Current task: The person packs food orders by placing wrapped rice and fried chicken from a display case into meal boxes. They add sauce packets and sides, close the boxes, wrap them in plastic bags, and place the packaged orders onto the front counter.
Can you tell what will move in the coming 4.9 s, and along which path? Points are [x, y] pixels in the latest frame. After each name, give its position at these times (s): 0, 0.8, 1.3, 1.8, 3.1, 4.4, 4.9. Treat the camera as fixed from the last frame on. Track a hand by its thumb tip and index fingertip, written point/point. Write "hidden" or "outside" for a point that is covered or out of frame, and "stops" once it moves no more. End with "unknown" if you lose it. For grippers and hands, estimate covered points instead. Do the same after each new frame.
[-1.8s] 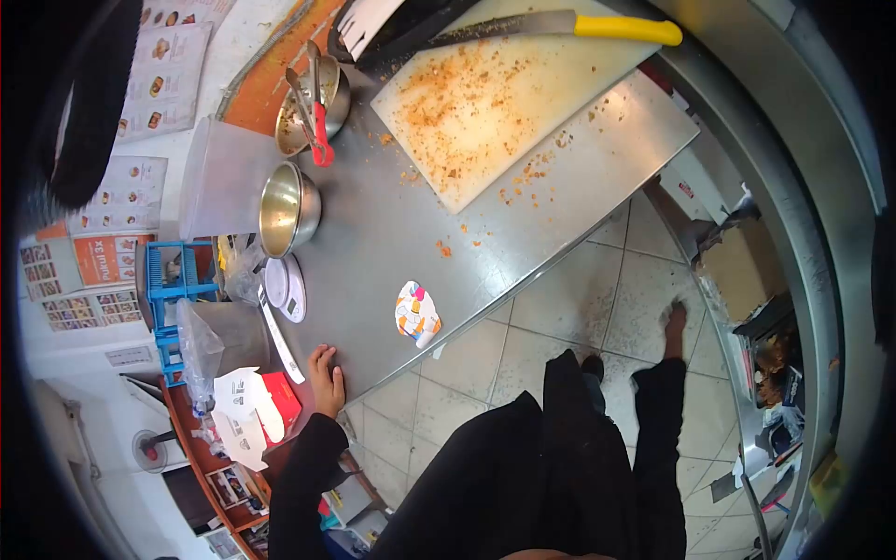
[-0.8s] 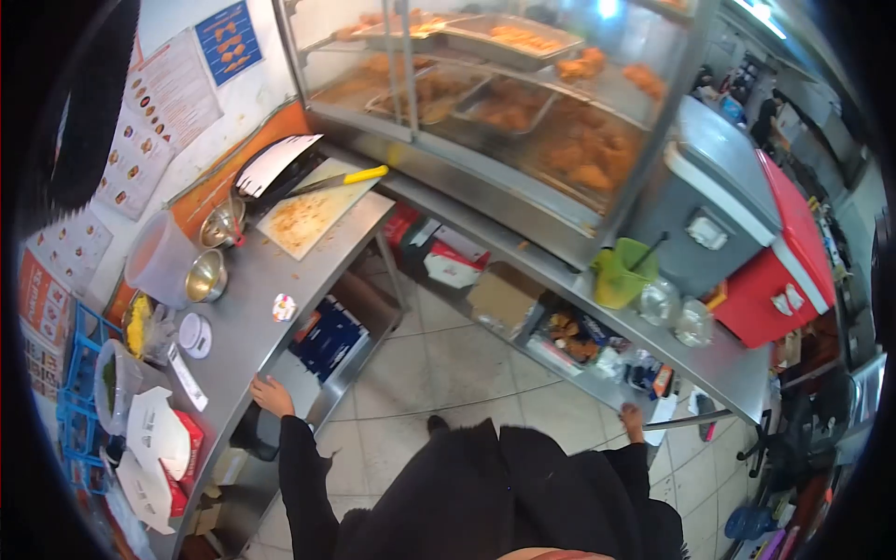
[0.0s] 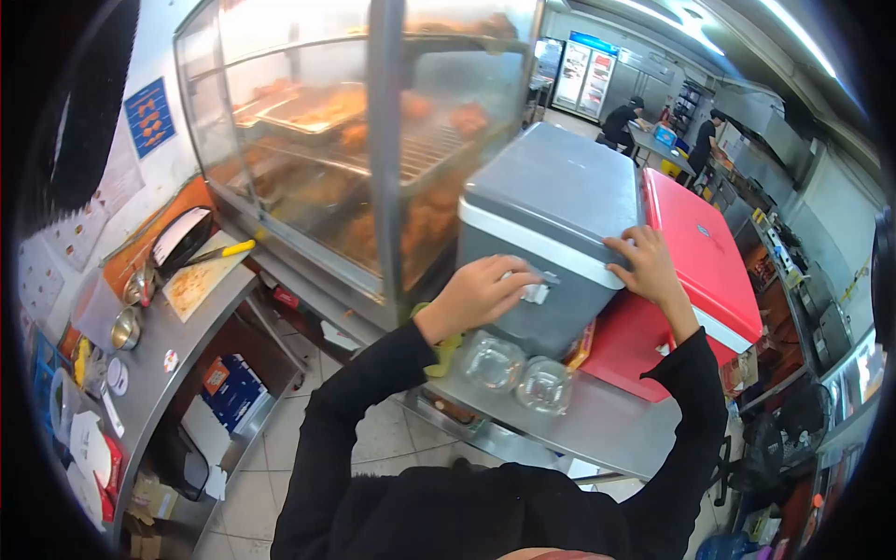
gray cooler lid: [557, 193] [564, 85] [494, 94] [474, 107] [535, 132] hidden hidden
wrapped rice portion: hidden hidden hidden hidden [604, 210] [164, 492] hidden
wrapped rice portion: hidden hidden hidden hidden [603, 186] [140, 481] [92, 453]
left hand: [522, 295]/[535, 277] [539, 111]/[561, 83] [472, 74]/[468, 44] [479, 75]/[464, 48] [560, 136]/[574, 107] [144, 494]/[146, 477] unknown
right hand: [614, 268]/[609, 241] [605, 88]/[621, 73] [533, 206]/[536, 193] [529, 218]/[526, 198] [617, 224]/[608, 185] [163, 499]/[129, 476] [86, 453]/[87, 443]

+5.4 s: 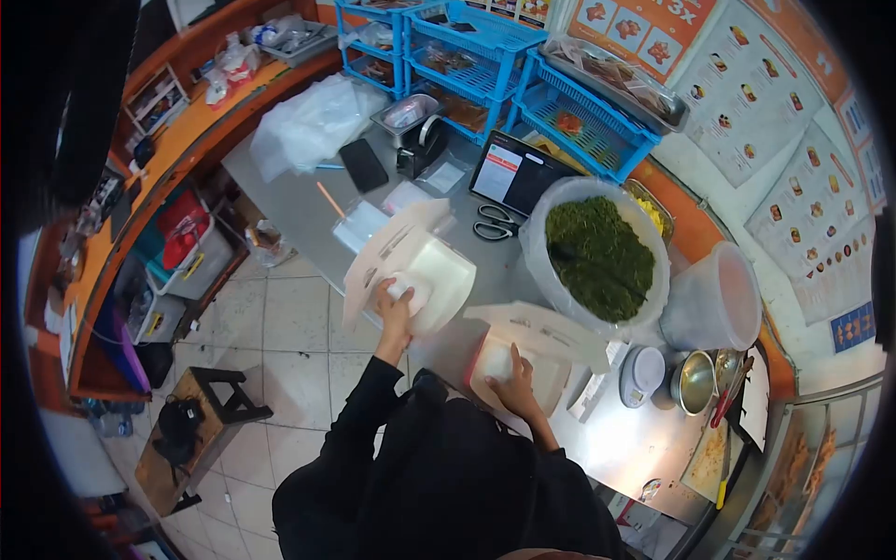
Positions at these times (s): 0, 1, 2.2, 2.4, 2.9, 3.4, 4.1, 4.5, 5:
wrapped rice portion: [406, 291] [410, 287] [455, 358] [455, 358] hidden hidden hidden hidden hidden
red and white meal box: [417, 276] [419, 285] [439, 302] [439, 302] [439, 302] hidden hidden hidden hidden
sliding glass display door: outside outside outside outside outside outside hidden outside [792, 527]
left hand: [409, 291]/[392, 280] [414, 301]/[411, 262] outside outside outside outside outside outside outside
right hand: [488, 382]/[515, 347] [655, 323]/[654, 323] outside outside outside outside unknown

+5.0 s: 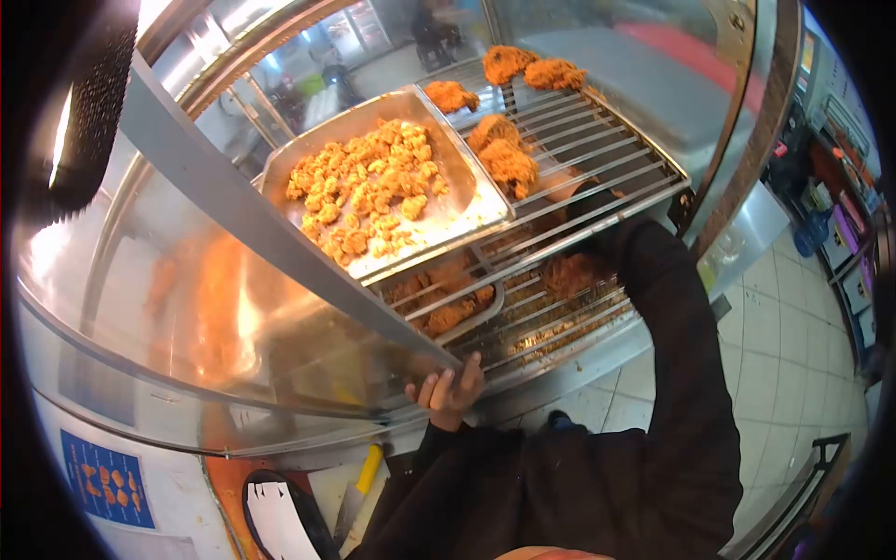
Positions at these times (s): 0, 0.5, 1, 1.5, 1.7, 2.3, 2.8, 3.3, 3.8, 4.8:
sliding glass display door: [224, 294] [210, 257] [234, 254] [234, 282] [239, 310] [216, 324] [222, 319] [215, 315] [280, 256] [257, 256]
round fried chicken piece: hidden hidden hidden [596, 312] [610, 319] [637, 331] [645, 331] [644, 328] [652, 325] hidden
left hand: [474, 358]/[476, 362] [472, 373]/[475, 364] [463, 369]/[473, 366] [465, 365]/[474, 369] [467, 363]/[470, 371] [467, 360]/[474, 370] [475, 359]/[484, 369] [492, 354]/[504, 359] [534, 332]/[549, 336] [520, 340]/[532, 343]
right hand: [547, 201]/[542, 186] [575, 216]/[568, 201] [557, 276]/[536, 251] [628, 304]/[580, 280] [633, 310]/[596, 286] [643, 337]/[632, 301] [641, 350]/[634, 320] [632, 346]/[638, 322] [649, 345]/[645, 319] [538, 258]/[526, 226]

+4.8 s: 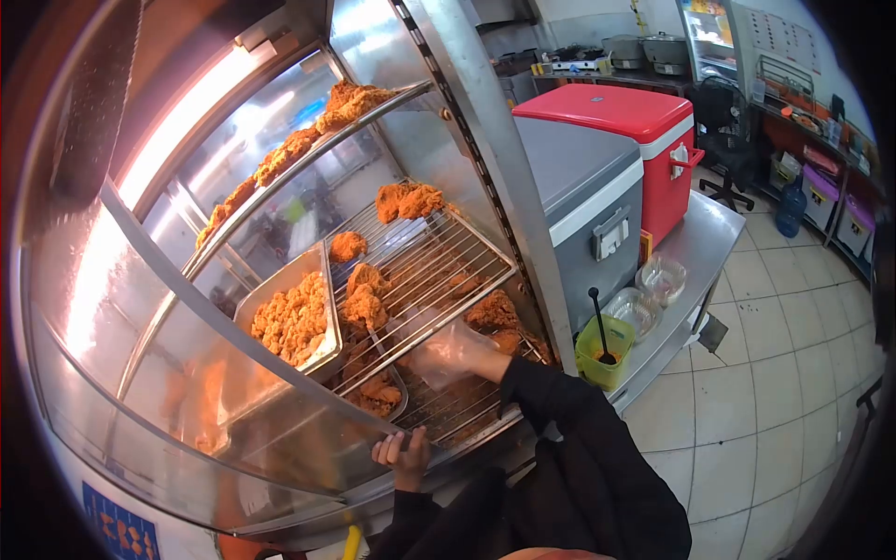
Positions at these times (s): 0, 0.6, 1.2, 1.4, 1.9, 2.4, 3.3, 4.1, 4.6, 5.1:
small fried chicken piece: [419, 202] [419, 202] [419, 202] [414, 203] [405, 254] [396, 249] [373, 259] stops
large fried chicken piece: [391, 202] [391, 202] [391, 202] [391, 202] [391, 202] [391, 202] [406, 205] [391, 173] [347, 205] [341, 204]
left hand: [415, 429]/[423, 431] [398, 443]/[404, 446] [392, 449]/[392, 448] stops
right hand: [424, 363]/[408, 340] [411, 410]/[407, 397] [334, 321]/[327, 303] [338, 257]/[339, 241] [348, 307]/[340, 275] [363, 269]/[366, 249] [416, 207]/[401, 190] [394, 190]/[394, 179] [336, 203]/[332, 195] [334, 257]/[320, 241]

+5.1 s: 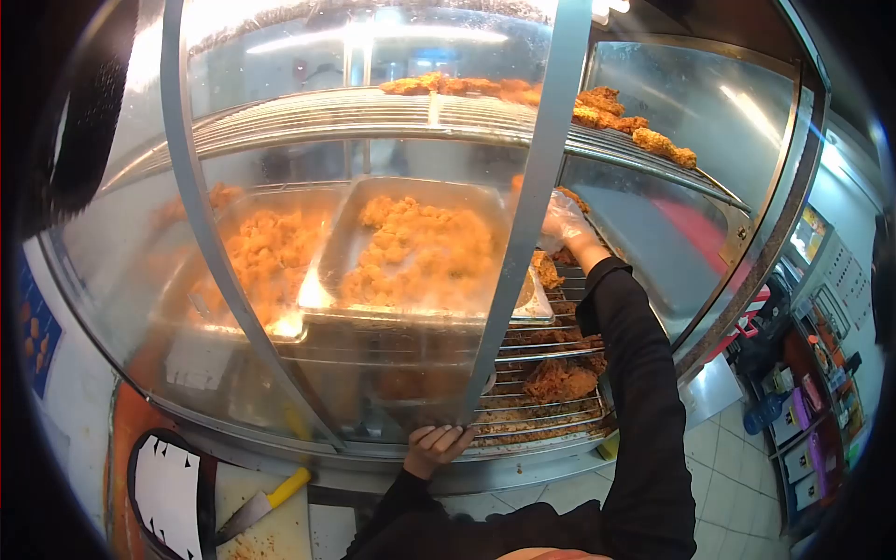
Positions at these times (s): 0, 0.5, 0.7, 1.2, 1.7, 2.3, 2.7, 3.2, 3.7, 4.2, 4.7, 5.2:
sliding glass display door: [371, 245] [376, 257] [388, 246] [447, 248] [497, 300] [497, 391] [497, 391] hidden hidden hidden hidden hidden
large fried chicken piece: [569, 186] [564, 180] [562, 177] [682, 263] [709, 430] [588, 525] hidden hidden hidden hidden hidden hidden
fried chicken piece: [535, 198] [518, 196] [538, 189] [715, 270] [678, 380] [622, 476] hidden hidden hidden hidden hidden hidden
left hand: [466, 430]/[473, 432] [476, 433]/[481, 434] [490, 434]/[495, 434] [542, 435]/[546, 435] [615, 437]/[625, 435] outside unknown
right hand: [523, 219]/[517, 194] [531, 190]/[528, 193] [555, 184]/[558, 186] [695, 300]/[702, 277] [712, 466]/[718, 446] [618, 536]/[628, 515] unknown

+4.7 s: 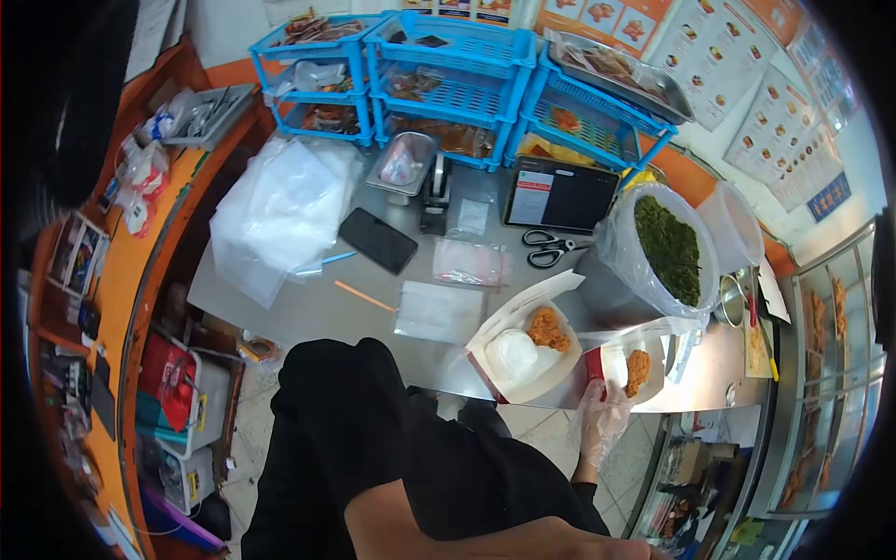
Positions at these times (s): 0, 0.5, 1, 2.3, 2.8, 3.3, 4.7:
paper order receipt: [682, 356] [682, 356] [687, 336] [624, 332] [352, 377] [210, 337] [107, 263]
left hand: outside/[643, 552] [820, 399]/[787, 405] [845, 339]/[822, 320] [628, 298]/[616, 266] [250, 339]/[303, 291] [144, 294]/[176, 269] [82, 227]/[98, 209]
right hand: [603, 385]/[613, 382] [620, 383]/[615, 381] [698, 329]/[702, 333] [693, 339]/[684, 331] [682, 311]/[670, 252] [321, 42]/[337, 37] outside

